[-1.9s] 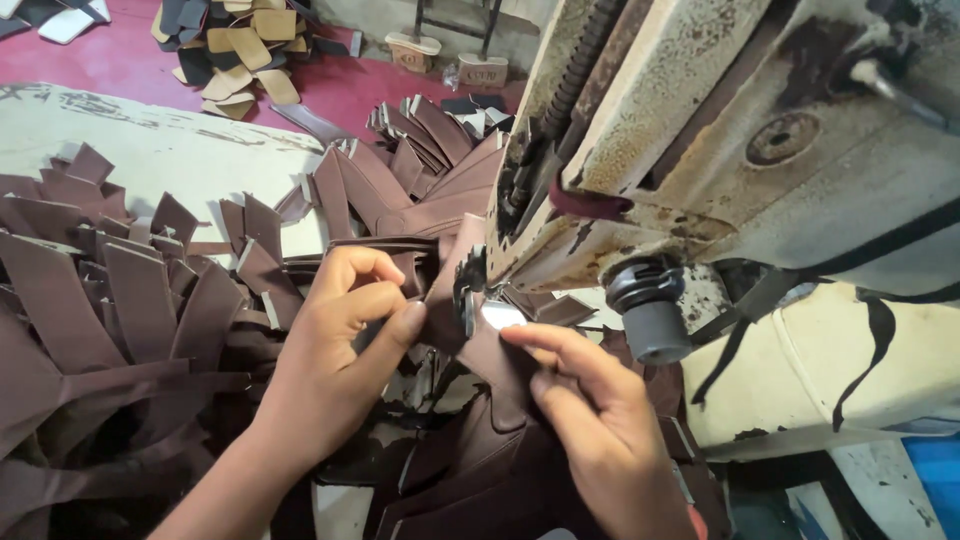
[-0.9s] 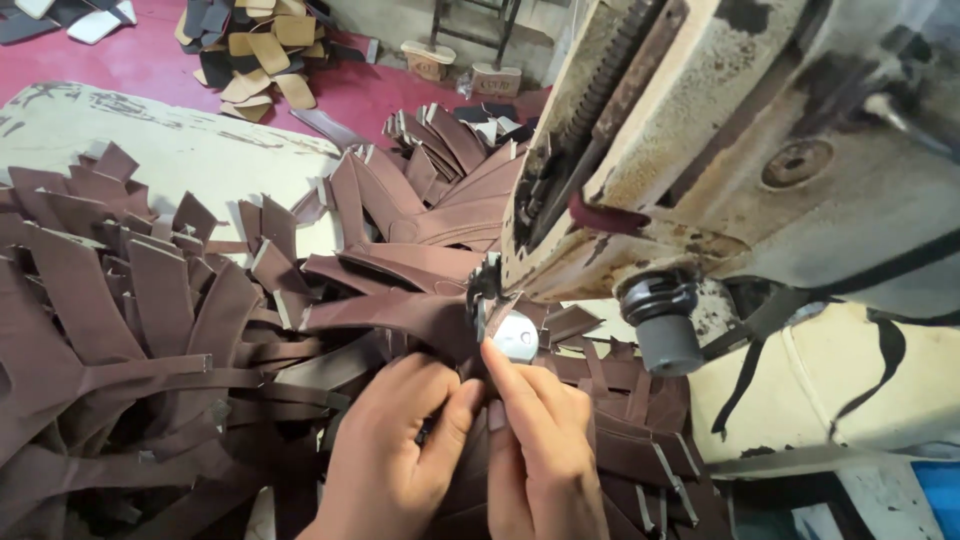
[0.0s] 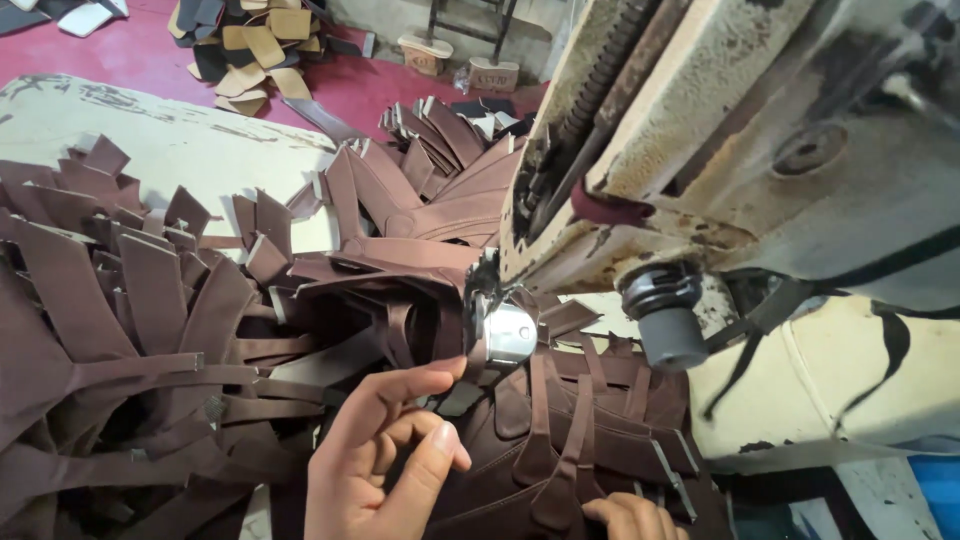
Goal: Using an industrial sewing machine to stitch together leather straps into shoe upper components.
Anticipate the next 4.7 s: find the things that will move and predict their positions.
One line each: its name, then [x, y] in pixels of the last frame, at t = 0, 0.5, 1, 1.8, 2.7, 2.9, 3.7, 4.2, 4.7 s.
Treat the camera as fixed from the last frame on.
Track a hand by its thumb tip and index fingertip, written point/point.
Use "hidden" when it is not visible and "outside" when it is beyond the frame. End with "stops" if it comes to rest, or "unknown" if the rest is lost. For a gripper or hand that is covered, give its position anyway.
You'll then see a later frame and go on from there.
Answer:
brown Y-shaped leather strap: [402, 288] [399, 261] [399, 261] hidden hidden hidden hidden hidden hidden
brown Y-shaped leather strap: [533, 462] [492, 494] [470, 452] [473, 390] [474, 342] [473, 333] [473, 342] [449, 316] [419, 302]
left hand: [446, 430]/[447, 381] [493, 422]/[492, 438] [467, 357]/[465, 386] [459, 396]/[462, 359] [465, 319]/[489, 307] [457, 318]/[478, 306] [433, 309]/[431, 297] [423, 353]/[402, 366] [440, 378]/[425, 392]
right hand: [565, 511]/[591, 489] [574, 533]/[571, 505] [494, 518]/[508, 446] [513, 477]/[535, 407] [500, 402]/[521, 342] [509, 387]/[525, 326] [530, 424]/[524, 360] [550, 319]/[521, 303] [532, 322]/[529, 297]

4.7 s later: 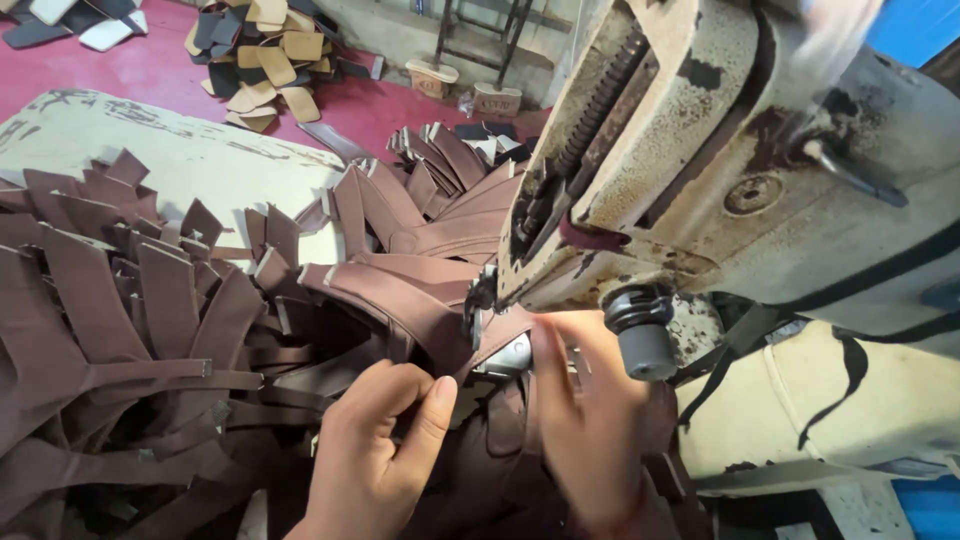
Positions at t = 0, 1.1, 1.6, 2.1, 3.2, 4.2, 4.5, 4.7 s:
brown Y-shaped leather strap: [427, 315] [419, 284] [431, 222] stops
brown Y-shaped leather strap: hidden [526, 486] [531, 512] [473, 490] [474, 398] [466, 344] [468, 346] [470, 363]
left hand: [445, 388]/[430, 401] [441, 417]/[445, 369] [473, 448]/[467, 442] [473, 415]/[462, 442] [454, 392]/[469, 337] [460, 326]/[488, 308] [459, 348]/[460, 320] [458, 355]/[440, 323]
right hand: [534, 337]/[532, 314] [533, 495]/[543, 442] unknown

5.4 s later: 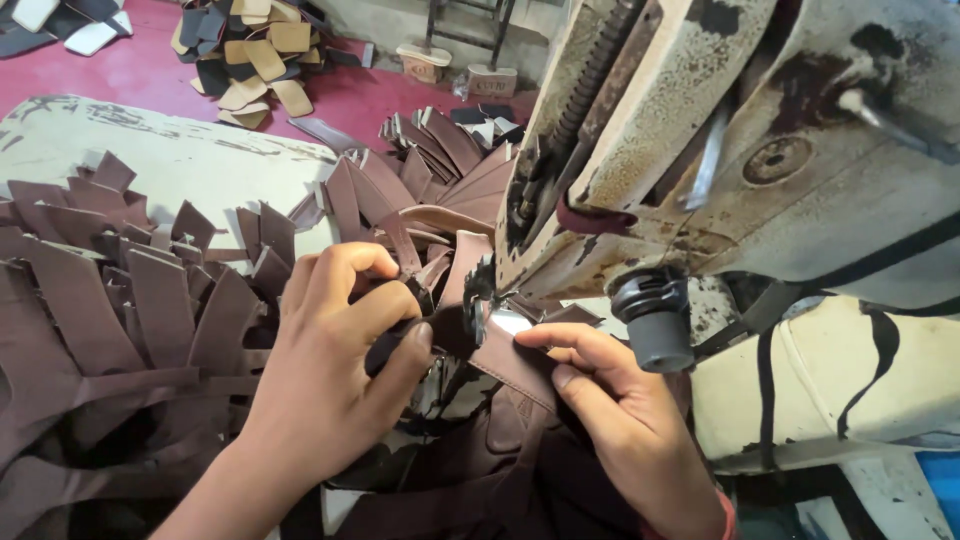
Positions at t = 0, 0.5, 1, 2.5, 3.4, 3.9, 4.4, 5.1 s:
brown Y-shaped leather strap: [465, 322] [455, 325] [454, 328] [419, 311] [367, 288] [389, 271] [379, 245] [379, 245]
brown Y-shaped leather strap: hidden hidden hidden hidden hidden [512, 487] [481, 485] [473, 446]
left hand: [421, 340]/[407, 317] [386, 357]/[397, 325] [409, 367]/[425, 353] [462, 398]/[446, 404] [476, 481]/[461, 384] [459, 426]/[450, 354] [485, 415]/[486, 433] [452, 439]/[455, 413]
right hand: [559, 374]/[528, 343] [551, 364]/[523, 337] [552, 364]/[527, 337] [514, 381]/[513, 335] [507, 400]/[489, 339] unknown

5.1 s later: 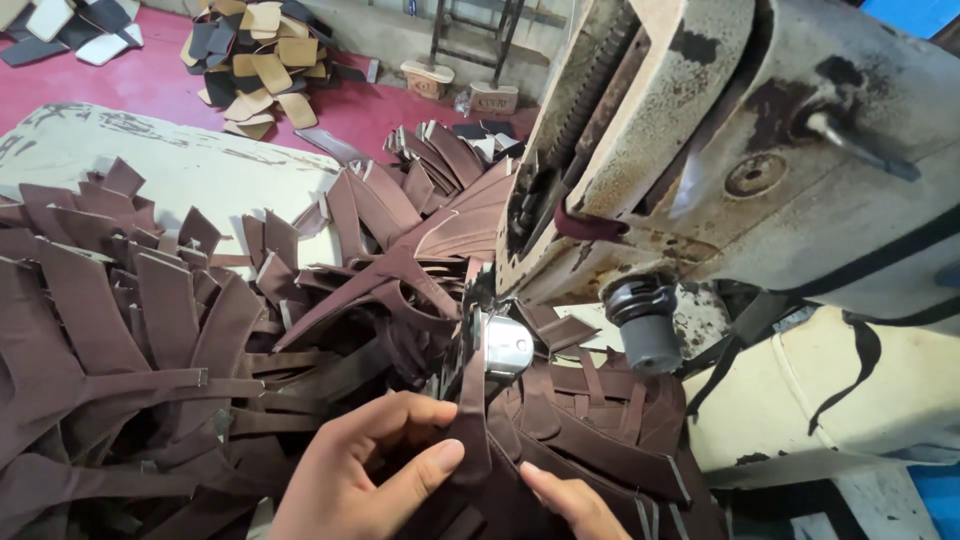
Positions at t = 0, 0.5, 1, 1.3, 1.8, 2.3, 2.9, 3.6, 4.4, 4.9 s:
brown Y-shaped leather strap: [473, 457] [476, 398] [473, 373] [472, 358] [465, 341] [477, 351] [468, 344] [423, 330] [406, 304] [392, 305]
left hand: [454, 448]/[457, 423] [456, 399]/[462, 346] [450, 365]/[472, 317] [465, 332]/[486, 330] [453, 319]/[480, 318] [467, 357]/[450, 336] [421, 337]/[406, 342] [461, 400]/[434, 411] [454, 446]/[451, 407] [440, 432]/[444, 379]
right hand: [526, 512]/[517, 474] [501, 489]/[531, 418] [486, 455]/[518, 386] [486, 431]/[514, 363] [494, 395]/[510, 328] [492, 441]/[509, 379] [541, 398]/[519, 358] [527, 334]/[518, 321] [504, 421]/[490, 355] [520, 506]/[550, 446]

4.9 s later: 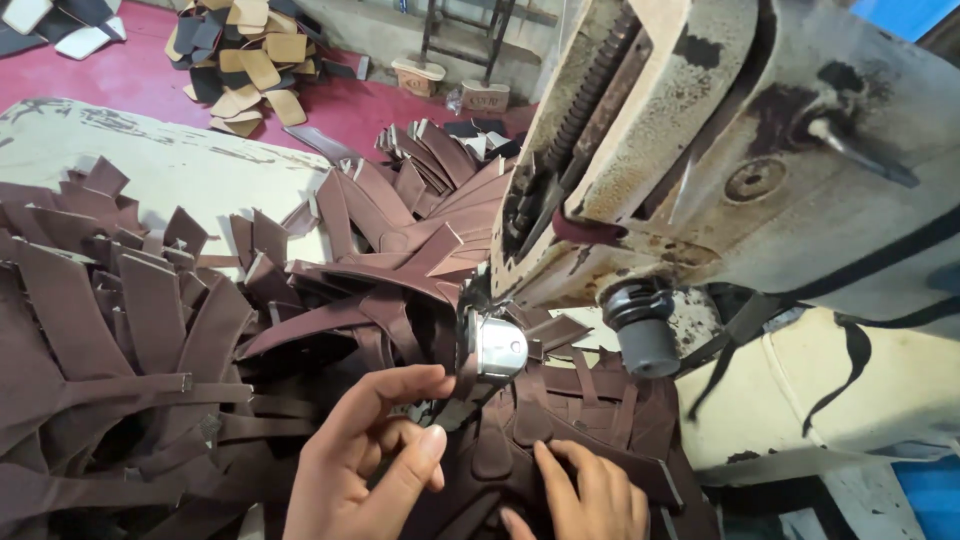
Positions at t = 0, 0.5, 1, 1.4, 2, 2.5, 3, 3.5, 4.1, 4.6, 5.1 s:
brown Y-shaped leather strap: [382, 307] [390, 282] [390, 282] [390, 282] [390, 282] hidden hidden hidden hidden hidden hidden
brown Y-shaped leather strap: [492, 457] [470, 490] [457, 476] [463, 438] [467, 386] [466, 362] [456, 349] [468, 361] [428, 335] [401, 323] [383, 304]
left hand: [432, 433]/[435, 379] [465, 436]/[465, 449] [474, 375]/[468, 423] [444, 453]/[441, 418] [439, 382]/[455, 327] [445, 345]/[473, 327] [442, 359]/[443, 323] [431, 348]/[420, 307] [405, 401]/[386, 392] [440, 458]/[423, 439] [447, 446]/[441, 426]

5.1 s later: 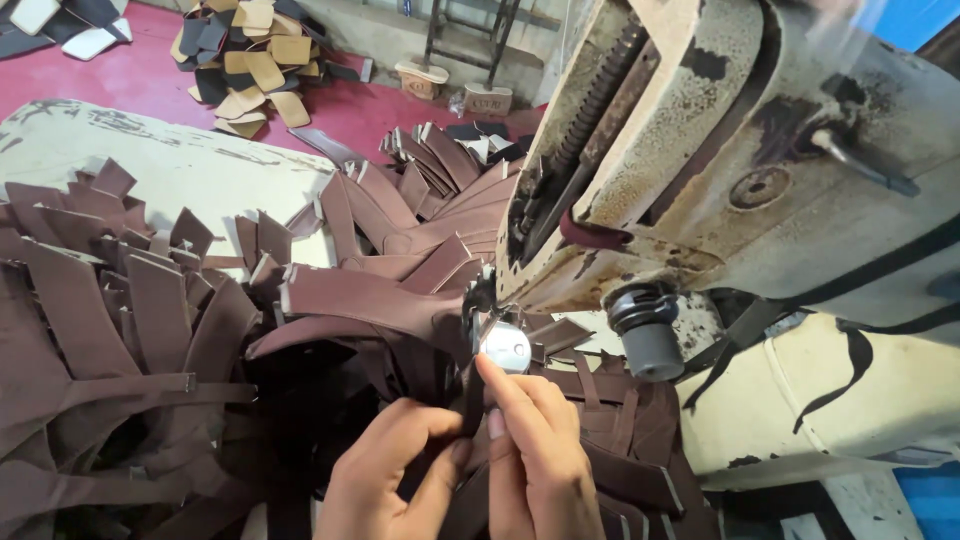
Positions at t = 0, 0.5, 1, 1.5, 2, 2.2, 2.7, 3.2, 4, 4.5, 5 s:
brown Y-shaped leather strap: [398, 307] [392, 292] [390, 285] [390, 285] hidden hidden hidden hidden hidden hidden hidden
brown Y-shaped leather strap: hidden [537, 431] [477, 501] [469, 483] [471, 422] [471, 403] [474, 371] [467, 353] [464, 364] [458, 346] [420, 328]
left hand: [458, 449]/[451, 429] [445, 454]/[438, 396] [478, 438]/[482, 455] [473, 383]/[480, 424] [454, 433]/[450, 391] [453, 398]/[455, 352] [457, 357]/[477, 319] [452, 341]/[475, 322] [428, 361]/[409, 338] [416, 343]/[398, 347] [437, 395]/[412, 402]
right hand: [500, 415]/[488, 360] [538, 460]/[559, 399] [534, 525]/[543, 495] [500, 513]/[499, 480] [501, 508]/[527, 437] [495, 491]/[522, 419] [491, 444]/[515, 380] [497, 406]/[515, 351] [510, 451]/[502, 380] [539, 396]/[503, 354] [526, 334]/[518, 317]

